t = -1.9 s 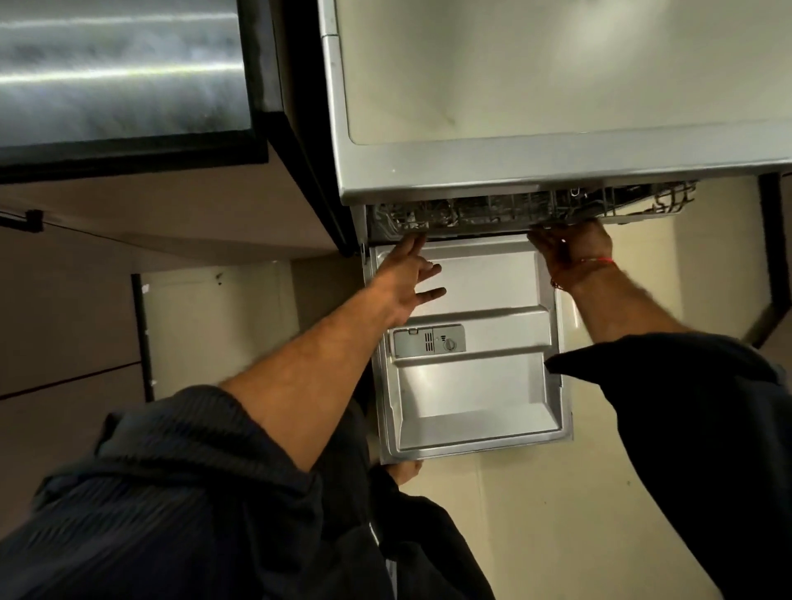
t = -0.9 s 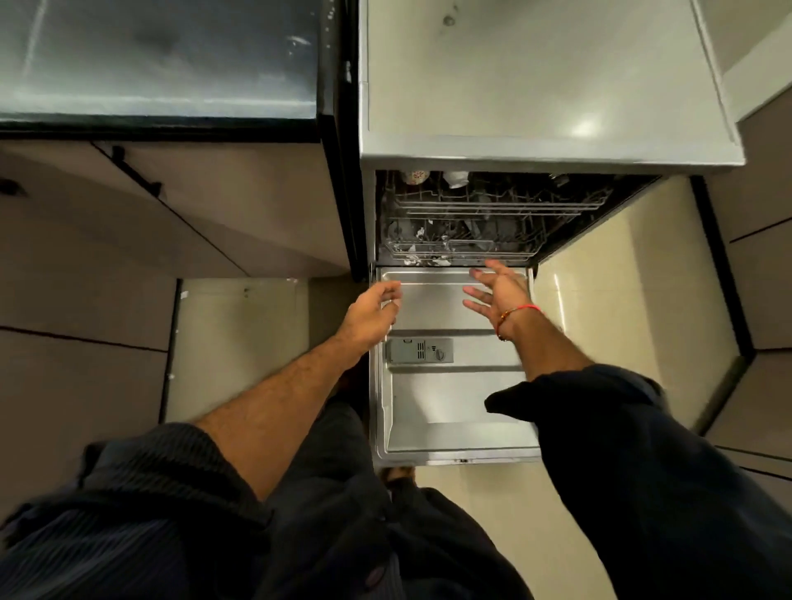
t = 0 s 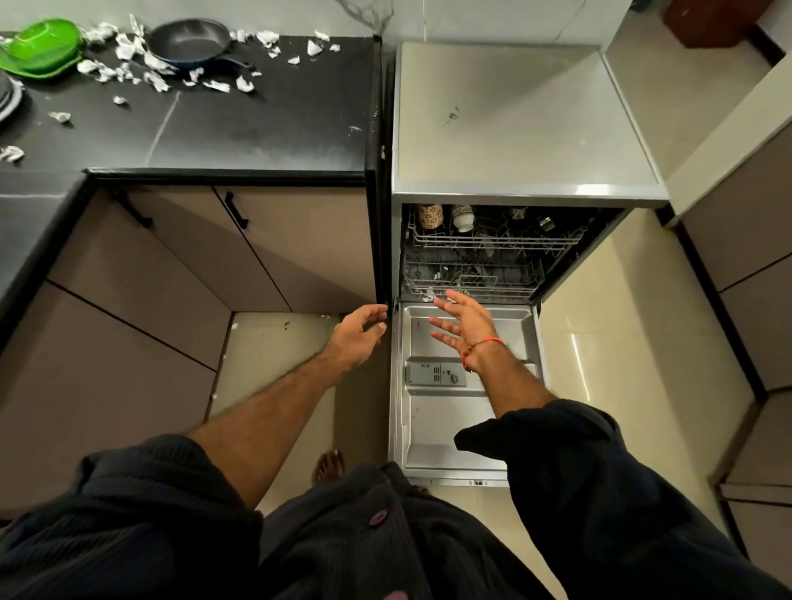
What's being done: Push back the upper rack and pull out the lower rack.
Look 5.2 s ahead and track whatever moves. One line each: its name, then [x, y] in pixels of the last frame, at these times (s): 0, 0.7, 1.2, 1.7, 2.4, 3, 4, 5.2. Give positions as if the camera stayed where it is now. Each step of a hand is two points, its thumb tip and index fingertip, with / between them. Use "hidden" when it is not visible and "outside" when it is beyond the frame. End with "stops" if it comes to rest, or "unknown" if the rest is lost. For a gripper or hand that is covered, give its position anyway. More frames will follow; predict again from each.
left hand: [380, 326]/[383, 307] [301, 311]/[292, 283] [144, 274]/[124, 251] [32, 280]/[11, 261] [16, 250]/outside [19, 176]/[4, 163] outside outside
right hand: [446, 309]/[445, 294] [359, 283]/[355, 270] [190, 244]/[185, 232] [70, 247]/[70, 235] [47, 212]/[46, 204] [51, 133]/[45, 125] [29, 126]/[13, 95] [50, 120]/[34, 104]

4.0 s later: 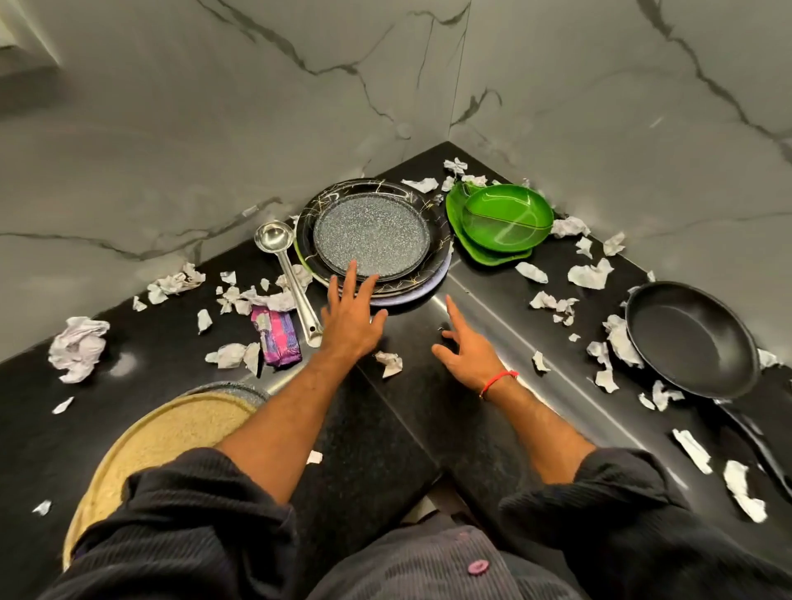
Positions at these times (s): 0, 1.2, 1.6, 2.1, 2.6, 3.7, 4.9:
grey speckled plate: [371, 235] [401, 274] [530, 370] [720, 593] outside outside [532, 545]
left hand: [385, 312]/[375, 276] [382, 296]/[376, 278] [481, 357]/[493, 345] [676, 519]/[699, 515] outside [520, 569]/[533, 529] outside
right hand: [433, 350]/[447, 300] [466, 400]/[463, 354] [553, 420]/[618, 383] outside outside outside outside

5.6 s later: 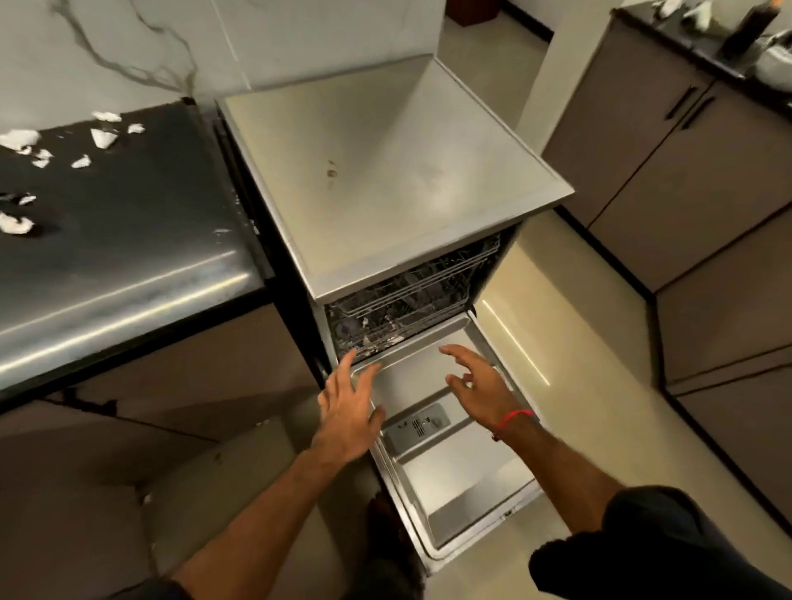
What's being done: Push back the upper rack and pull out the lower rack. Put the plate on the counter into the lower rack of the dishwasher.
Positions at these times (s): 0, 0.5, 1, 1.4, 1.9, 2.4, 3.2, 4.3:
lower dishwasher rack: [402, 322] [402, 322] [402, 322] [399, 307] [402, 318] [412, 342] [434, 354] [434, 354]
left hand: [385, 406]/[378, 363] [406, 345]/[391, 302] [414, 339]/[391, 308] [399, 353]/[385, 328] [419, 392]/[403, 365] [448, 453]/[432, 422] [475, 539]/[461, 498] outside
right hand: [449, 379]/[439, 349] [436, 321]/[431, 281] [446, 314]/[431, 294] [426, 327]/[420, 302] [441, 349]/[441, 345] [472, 404]/[475, 401] [520, 476]/[508, 445] outside

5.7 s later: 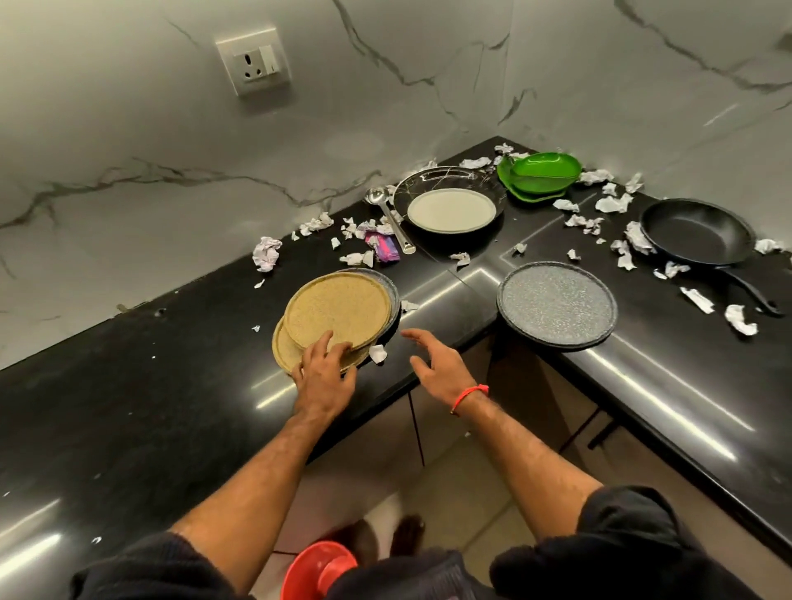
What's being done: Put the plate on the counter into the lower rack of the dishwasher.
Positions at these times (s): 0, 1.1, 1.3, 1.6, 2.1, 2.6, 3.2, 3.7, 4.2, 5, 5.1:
tan speckled plate: [337, 310] [469, 313] [549, 378] [662, 545] outside outside outside outside outside outside outside
left hand: [352, 369]/[349, 344] [430, 276]/[445, 265] [520, 332]/[539, 328] [678, 488]/[672, 454] outside outside outside outside outside outside outside
right hand: [415, 358]/[403, 331] [486, 350]/[485, 331] [562, 431]/[565, 414] outside outside outside outside outside outside outside outside

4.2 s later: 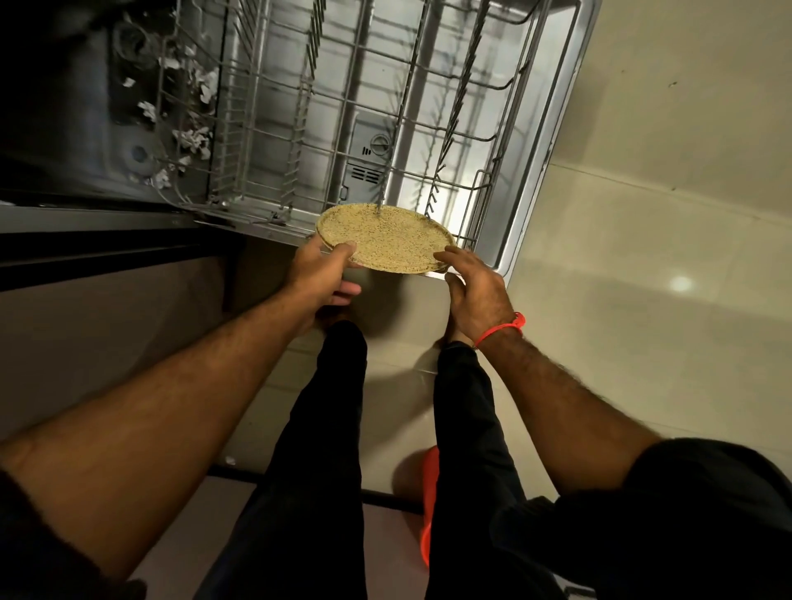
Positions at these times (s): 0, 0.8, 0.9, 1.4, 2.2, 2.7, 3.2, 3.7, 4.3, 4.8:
grey speckled plate: outside outside outside outside outside outside outside hidden [588, 462] [432, 209]
left hand: [348, 245]/[346, 237] [292, 271]/[293, 224] [191, 323]/[212, 279] unknown
right hand: [451, 279]/[436, 257] [395, 260]/[345, 232] [350, 282]/[272, 265] unknown

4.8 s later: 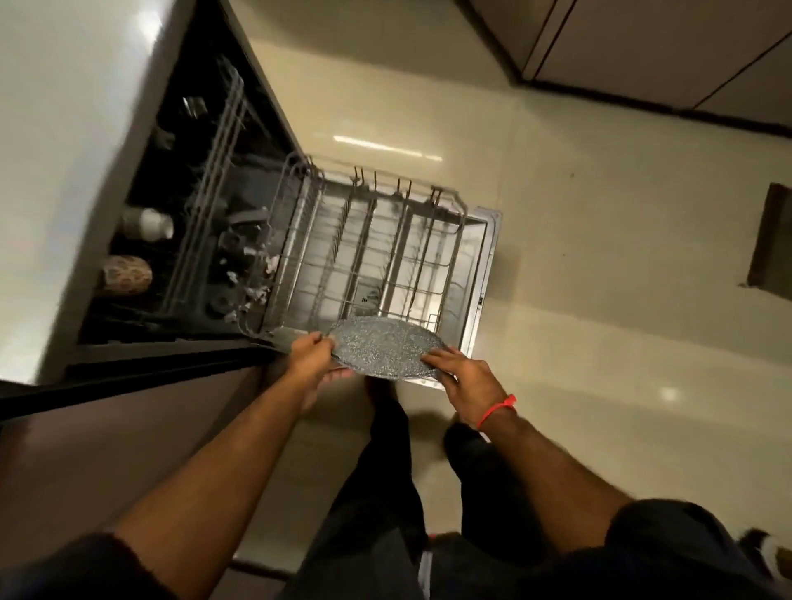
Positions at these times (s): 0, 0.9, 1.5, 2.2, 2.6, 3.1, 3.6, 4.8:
grey speckled plate: [386, 346] [383, 341] [380, 339] [379, 332] [378, 333] [372, 355] hidden hidden
left hand: [335, 342]/[341, 341] [345, 337]/[349, 336] [345, 327]/[341, 334] [350, 336]/[347, 327] [347, 339]/[346, 329] [323, 375]/[318, 363] outside outside
right hand: [437, 370]/[422, 355] [424, 365]/[411, 352] [418, 363]/[409, 345] [411, 363]/[403, 344] [408, 359]/[402, 345] [394, 373]/[383, 360] outside outside

